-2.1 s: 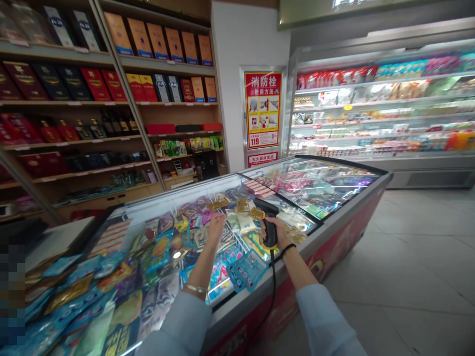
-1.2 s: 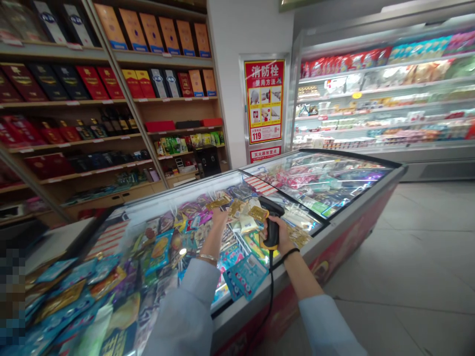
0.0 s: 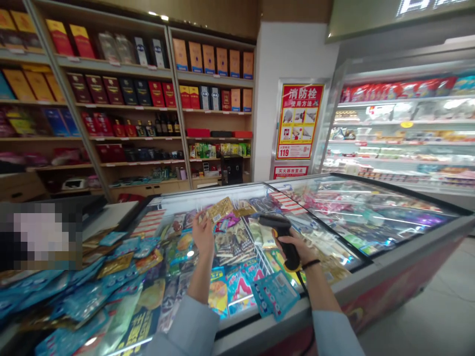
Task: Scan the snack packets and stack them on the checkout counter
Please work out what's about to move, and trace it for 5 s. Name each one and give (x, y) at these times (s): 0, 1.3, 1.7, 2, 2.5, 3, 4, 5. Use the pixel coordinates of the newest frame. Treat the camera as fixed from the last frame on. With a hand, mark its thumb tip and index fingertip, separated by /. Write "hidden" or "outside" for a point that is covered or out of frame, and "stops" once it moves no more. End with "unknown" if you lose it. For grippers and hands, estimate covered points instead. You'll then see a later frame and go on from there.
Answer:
black and yellow barcode scanner: (283, 235) (284, 243) (285, 243) (238, 243) (135, 269) (102, 285) (103, 283) (182, 260)
gold snack packet: (219, 210) (218, 212) (216, 215) (164, 221) outside (57, 264) (52, 266) (52, 266)
left hand: (210, 218)/(203, 212) (208, 219)/(202, 212) (207, 223)/(204, 217) (133, 239)/(135, 229) outside outside outside (14, 285)/outside
right hand: (279, 239)/(277, 234) (278, 244)/(275, 240) (279, 243)/(275, 239) (233, 243)/(229, 242) (127, 270)/(127, 268) (90, 288)/(96, 285) (90, 290)/(100, 283) (175, 263)/(173, 260)

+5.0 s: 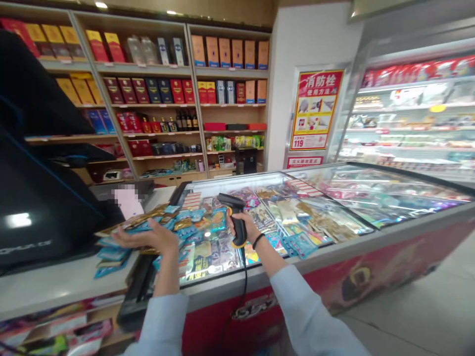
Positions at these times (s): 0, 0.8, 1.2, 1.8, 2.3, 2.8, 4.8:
black and yellow barcode scanner: (237, 215) (360, 213) (342, 209) (344, 213) (353, 211) (323, 209) hidden
blue snack packet: (302, 244) (302, 244) (302, 244) (302, 244) (302, 244) (300, 242) (282, 208)
left hand: (151, 219)/(121, 226) (265, 191)/(250, 183) (282, 195)/(273, 186) (293, 201)/(294, 197) (298, 230)/(292, 225) (296, 236)/(289, 232) (282, 214)/(276, 214)
right hand: (233, 215)/(230, 215) (355, 211)/(349, 209) (340, 208)/(335, 208) (343, 211)/(338, 211) (351, 210)/(349, 211) (322, 206)/(321, 208) unknown

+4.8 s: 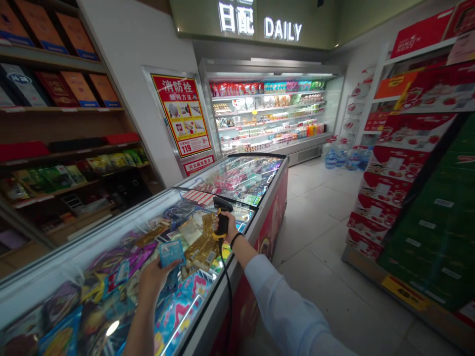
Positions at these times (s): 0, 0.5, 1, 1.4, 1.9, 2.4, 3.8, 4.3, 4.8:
black and yellow barcode scanner: hidden (211, 226) (210, 230) (210, 229) (210, 227) (212, 226) (216, 220) (211, 226) outside
blue snack packet: (171, 253) (148, 244) (147, 244) (149, 245) (149, 242) (147, 244) (143, 244) (8, 343) hidden
left hand: (175, 260)/(170, 263) (152, 251)/(152, 254) (151, 250)/(151, 255) (151, 251)/(152, 254) (152, 251)/(152, 255) (151, 251)/(151, 256) (149, 249)/(145, 259) unknown

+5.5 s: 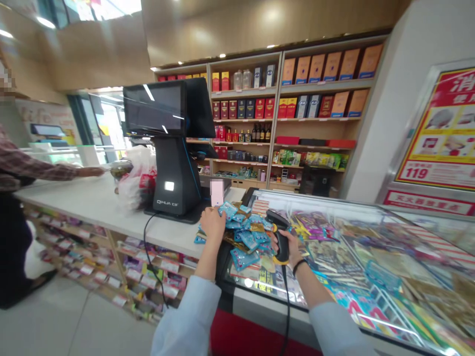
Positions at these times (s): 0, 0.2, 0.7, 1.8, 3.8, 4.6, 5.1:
black and yellow barcode scanner: (281, 232) (281, 232) (281, 231) outside (430, 255) (419, 260) (414, 258)
blue snack packet: (226, 211) (235, 213) (234, 216) hidden hidden hidden hidden
blue snack packet: (382, 276) (382, 276) (382, 276) (382, 276) (341, 215) (345, 219) (298, 217)
left hand: (222, 212)/(218, 208) (225, 211)/(220, 208) (223, 211)/(219, 208) (359, 248)/(354, 244) (337, 222)/(333, 217) (343, 227)/(340, 220) unknown
right hand: (279, 230)/(275, 233) (279, 230)/(275, 232) (280, 229)/(277, 235) outside/(458, 276) (424, 255)/(409, 250) (420, 258)/(405, 254) (413, 256)/(400, 252)

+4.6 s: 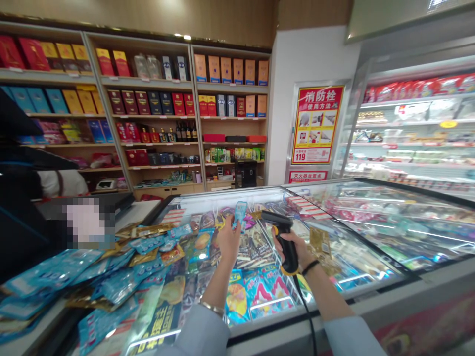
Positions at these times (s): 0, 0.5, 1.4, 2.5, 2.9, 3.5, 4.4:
black and yellow barcode scanner: (283, 236) (278, 237) (183, 250) (183, 249) (223, 236) (333, 250) (332, 250)
blue snack packet: (240, 214) (190, 229) (30, 277) hidden hidden hidden hidden
right hand: (282, 235)/(276, 233) (277, 236)/(271, 235) (181, 248)/(178, 250) (183, 242)/(176, 251) (221, 229)/(215, 235) (333, 245)/(325, 243) (331, 246)/(324, 245)

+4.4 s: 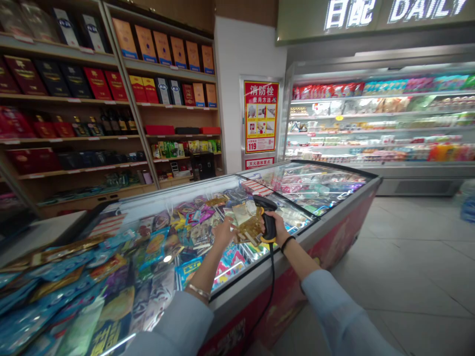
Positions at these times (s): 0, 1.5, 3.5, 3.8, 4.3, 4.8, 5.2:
black and yellow barcode scanner: (267, 216) (250, 209) (226, 216) (160, 230) (113, 258) (98, 270) (102, 272)
gold snack packet: (247, 229) (213, 201) (167, 201) (28, 233) outside outside outside
left hand: (236, 231)/(234, 222) (200, 209)/(199, 200) (146, 209)/(154, 200) outside outside outside outside
right hand: (266, 212)/(262, 213) (246, 207)/(241, 208) (222, 215)/(215, 213) (154, 230)/(153, 236) (106, 259)/(107, 271) (95, 268)/(94, 282) (94, 270)/(92, 286)

